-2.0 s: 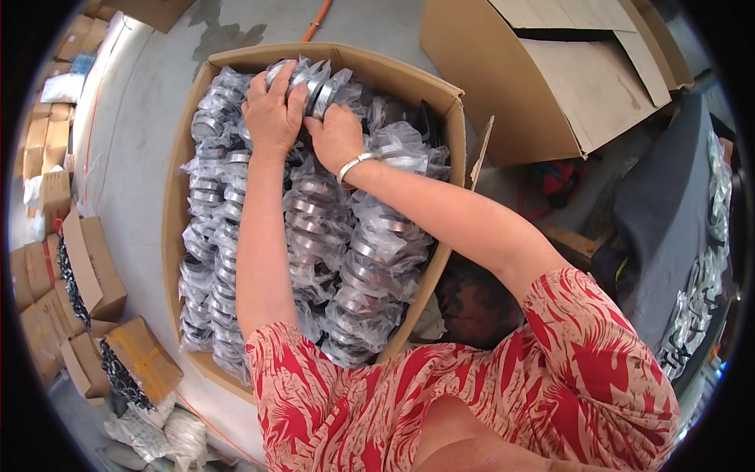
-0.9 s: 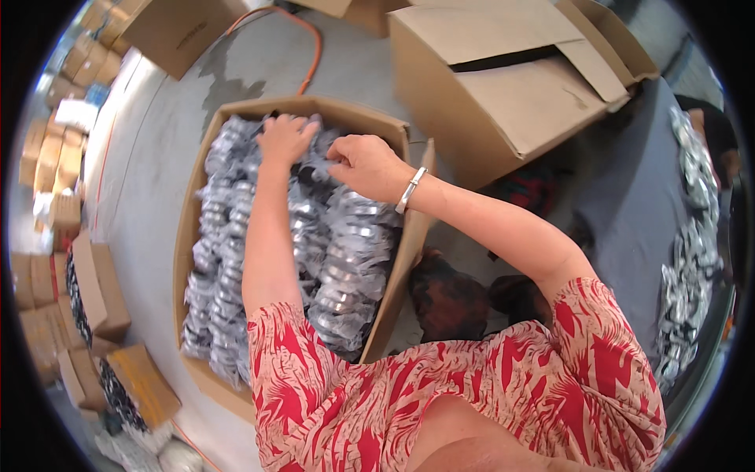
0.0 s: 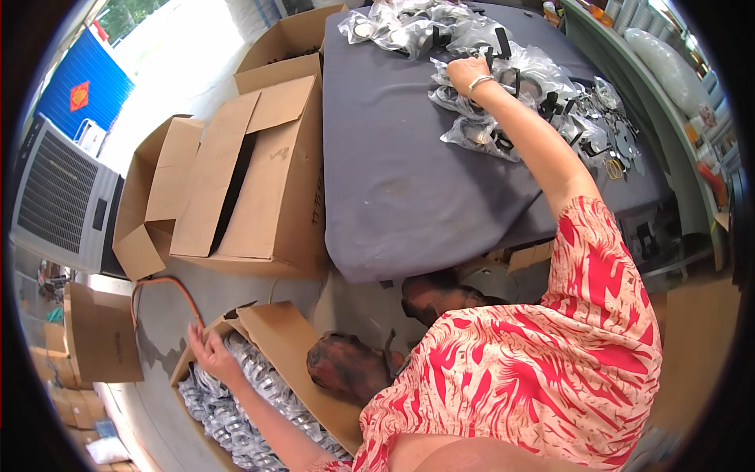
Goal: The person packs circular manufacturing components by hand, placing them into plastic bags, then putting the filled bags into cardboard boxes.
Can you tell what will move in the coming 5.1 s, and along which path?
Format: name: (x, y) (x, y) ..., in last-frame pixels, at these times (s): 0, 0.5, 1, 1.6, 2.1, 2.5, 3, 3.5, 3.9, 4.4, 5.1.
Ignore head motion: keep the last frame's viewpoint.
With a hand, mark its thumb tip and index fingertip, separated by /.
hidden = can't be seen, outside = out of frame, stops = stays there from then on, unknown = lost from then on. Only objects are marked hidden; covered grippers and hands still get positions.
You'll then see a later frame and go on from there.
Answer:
stack of bagged round metal parts: (454, 73) (400, 191) (422, 211) (417, 195) (412, 196) (412, 185) (412, 183) (412, 182) (417, 180) (341, 241) (222, 354)
bagged round metal part: hidden hidden hidden (452, 80) (390, 109) hidden hidden hidden hidden hidden hidden
bagged round metal part: hidden hidden hidden hidden hidden hidden (487, 96) (437, 100) hidden hidden hidden
left hand: (210, 334)/(191, 324) (386, 190)/(365, 162) (427, 199)/(417, 181) (417, 189)/(397, 158) (407, 186)/(383, 155) (416, 180)/(397, 153) (416, 181)/(398, 149) (411, 183)/(395, 153) (424, 185)/(409, 159) (348, 251)/(318, 223) (220, 356)/(212, 339)
right hand: (456, 78)/(459, 76) (408, 199)/(419, 194) (441, 107)/(446, 108) (403, 150)/(414, 155) (406, 121)/(416, 115) (433, 137)/(436, 132) (414, 157)/(424, 164) (441, 107)/(448, 106) (433, 162)/(419, 160) (346, 217)/(335, 216) (220, 341)/(227, 342)

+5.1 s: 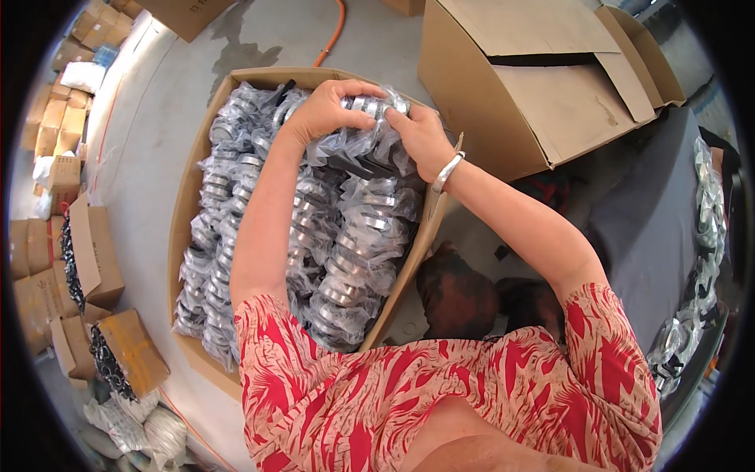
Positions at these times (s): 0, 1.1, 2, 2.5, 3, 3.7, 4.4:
stack of bagged round metal parts: (367, 124) (421, 129) hidden hidden hidden hidden hidden
stack of bagged round metal parts: hidden hidden (663, 318) (628, 332) (639, 316) (638, 317) (633, 311)
bagged round metal part: hidden hidden (689, 353) (689, 353) (689, 353) (693, 324) hidden
left hand: (370, 126)/(383, 100) (374, 132)/(377, 109) (638, 277)/(654, 264) (637, 329)/(649, 313) (638, 317)/(660, 307) (636, 317)/(659, 306) (637, 316)/(659, 296)
right hand: (386, 112)/(382, 119) (386, 155)/(389, 152) (655, 325)/(655, 322) (638, 325)/(643, 318) (646, 316)/(640, 313) (674, 306)/(675, 308) (655, 294)/(645, 298)

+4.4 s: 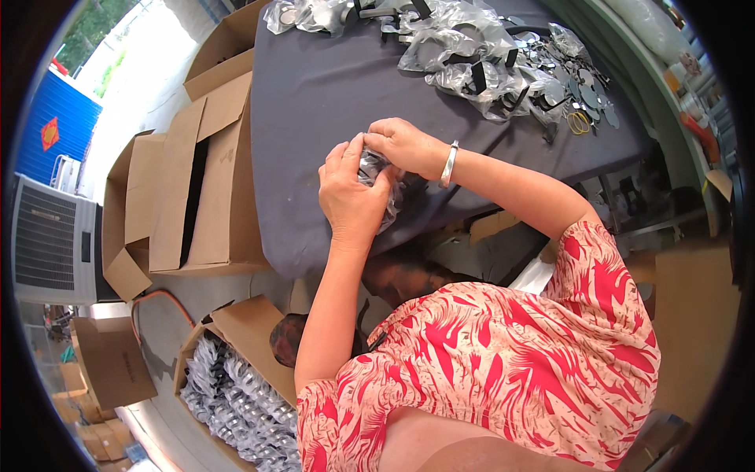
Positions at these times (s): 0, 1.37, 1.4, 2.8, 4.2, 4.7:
stack of bagged round metal parts: (377, 179) (391, 165) (392, 166) (252, 315) (201, 396) (203, 398)
left hand: (388, 169)/(360, 137) (388, 172)/(373, 134) (389, 172)/(374, 134) (289, 295)/(247, 283) (207, 393)/(195, 398) (206, 394)/(194, 398)
right hand: (365, 137)/(374, 150) (430, 68)/(432, 67) (431, 68)/(433, 67) (280, 265)/(262, 253) (195, 394)/(199, 387) (189, 395)/(196, 384)

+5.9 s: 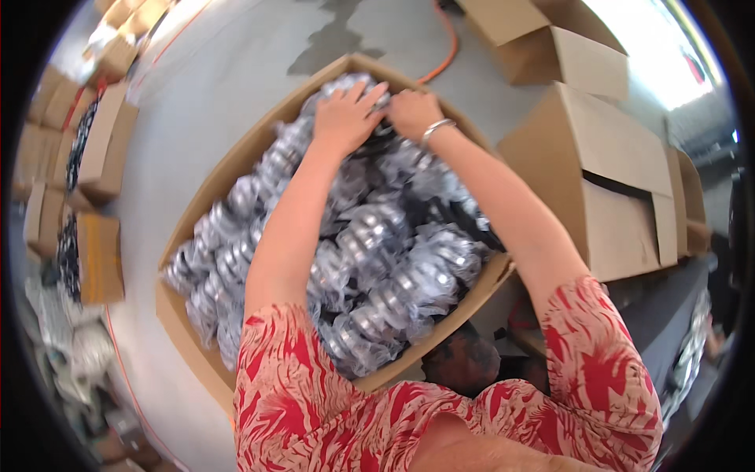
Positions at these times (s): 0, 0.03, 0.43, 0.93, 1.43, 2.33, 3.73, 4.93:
stack of bagged round metal parts: (360, 100) (358, 102) (337, 110) hidden hidden hidden hidden hidden
stack of bagged round metal parts: hidden hidden hidden (639, 440) (644, 416) (623, 417) (639, 425) (606, 423)
left hand: (380, 113)/(383, 86) (379, 116)/(381, 88) (330, 102)/(330, 72) (617, 365)/(635, 356) (603, 398)/(610, 397) (614, 409)/(628, 399) (631, 398)/(632, 398) (616, 396)/(626, 399)
right hand: (389, 114)/(398, 111) (388, 117)/(395, 112) (583, 283)/(586, 270) (646, 399)/(648, 398) (638, 419)/(641, 422) (613, 410)/(621, 402) (633, 419)/(639, 406) (623, 421)/(625, 418)

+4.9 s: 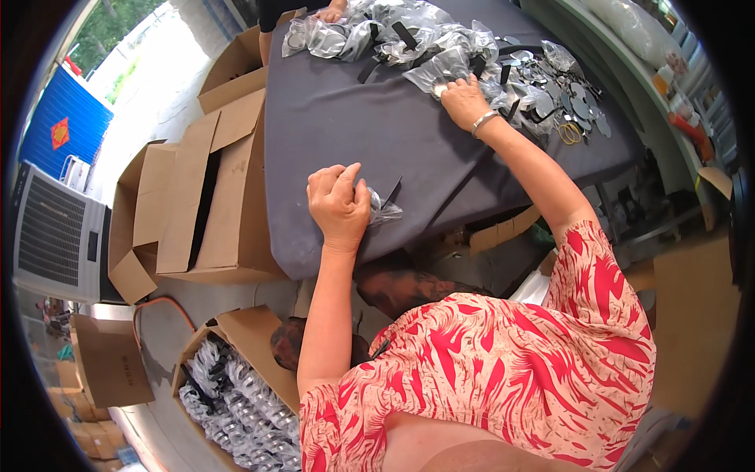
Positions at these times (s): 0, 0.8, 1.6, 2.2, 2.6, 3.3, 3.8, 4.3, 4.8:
stack of bagged round metal parts: (375, 205) (370, 206) (361, 193) (356, 192) (362, 185) stops
bagged round metal part: (439, 77) (359, 130) hidden hidden hidden hidden hidden hidden hidden
bagged round metal part: hidden (434, 152) (410, 152) (400, 92) hidden hidden hidden hidden hidden
bagged round metal part: hidden hidden hidden hidden hidden hidden hidden (397, 56) (377, 73)
left hand: (359, 183)/(356, 168) (359, 182)/(342, 157) (356, 182)/(341, 169) (356, 183)/(340, 156) (365, 180)/(346, 157) (365, 187)/(349, 161) (366, 185)/(349, 160) (365, 187)/(349, 162) (362, 181)/(345, 158)
right hand: (450, 99)/(447, 96) (374, 138)/(374, 129) (400, 159)/(399, 148) (409, 117)/(420, 114) (359, 159)/(361, 159) (421, 38)/(424, 40) (415, 58)/(418, 57) (394, 59)/(410, 66) (375, 84)/(373, 83)

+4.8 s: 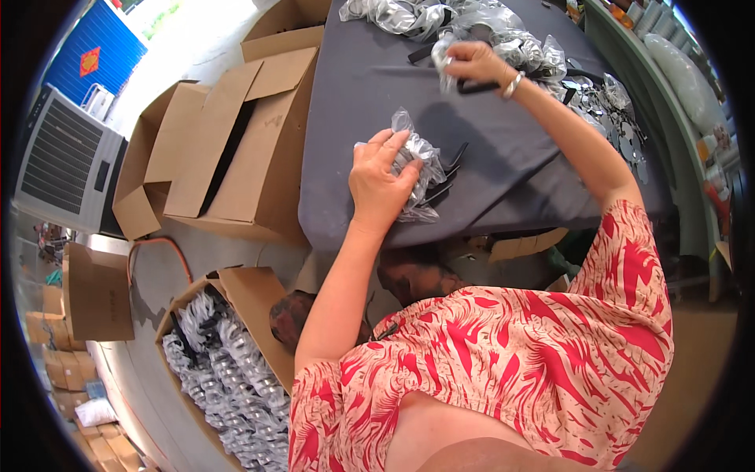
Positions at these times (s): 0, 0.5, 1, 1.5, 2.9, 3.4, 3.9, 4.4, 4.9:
stack of bagged round metal parts: (415, 168) (417, 170) (419, 167) (423, 165) (436, 154) (429, 165) stops
bagged round metal part: (448, 61) (422, 134) hidden hidden hidden hidden hidden hidden hidden
bagged round metal part: hidden hidden (466, 45) (454, 44) (439, 66) (435, 106) (438, 110) (433, 126) (452, 92)
left hand: (413, 163)/(403, 136) (419, 166)/(409, 136) (421, 169)/(411, 133) (422, 170)/(412, 133) (449, 163)/(440, 135) (425, 166)/(416, 130) (425, 166)/(414, 131) stops
right hand: (443, 72)/(442, 70) (439, 151)/(428, 144) (434, 158)/(427, 149) (450, 42)/(465, 46) (450, 49)/(447, 51) (438, 89)/(436, 52) (453, 116)/(446, 108) (446, 135)/(437, 140) (462, 111)/(470, 100)

